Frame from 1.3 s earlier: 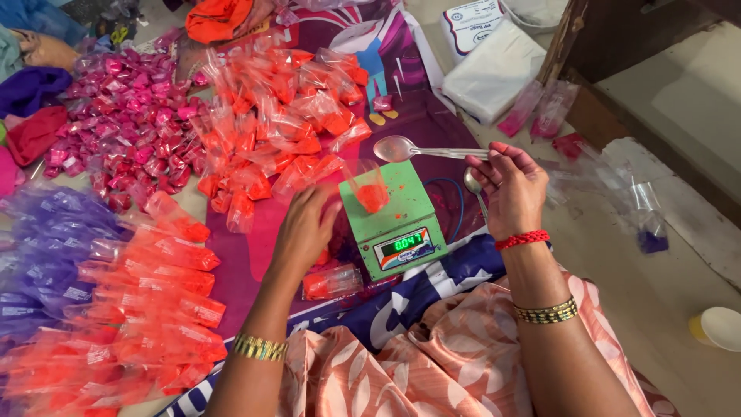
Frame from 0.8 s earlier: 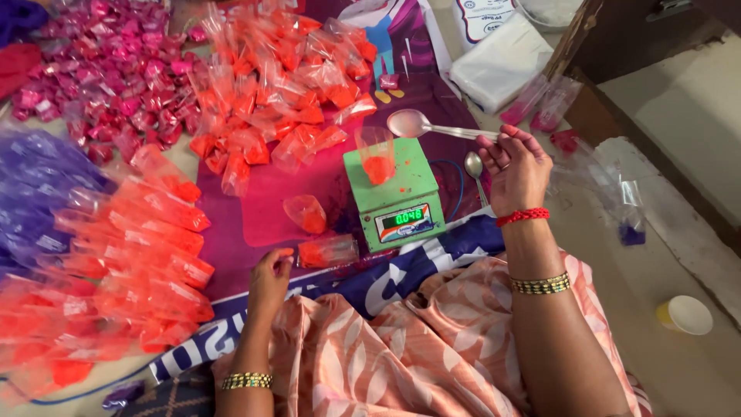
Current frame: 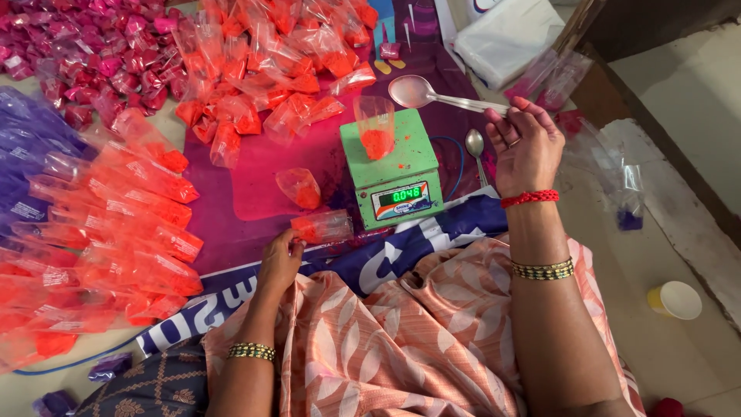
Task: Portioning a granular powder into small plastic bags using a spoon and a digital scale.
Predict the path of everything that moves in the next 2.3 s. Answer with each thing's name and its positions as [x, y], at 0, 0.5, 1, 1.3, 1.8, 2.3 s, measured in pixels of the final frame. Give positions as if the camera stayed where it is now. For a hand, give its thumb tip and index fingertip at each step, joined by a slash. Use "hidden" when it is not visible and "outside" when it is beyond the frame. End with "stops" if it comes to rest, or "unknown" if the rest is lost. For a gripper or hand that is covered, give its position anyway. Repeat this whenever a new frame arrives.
clear plastic spoon: [441, 98] [441, 102] [434, 90] [402, 86] [390, 109] [393, 116]
right hand: [517, 110]/[518, 101] [517, 112]/[516, 103] [510, 86]/[507, 79] [437, 73]/[431, 59] [419, 94]/[415, 79] [416, 98]/[415, 87]

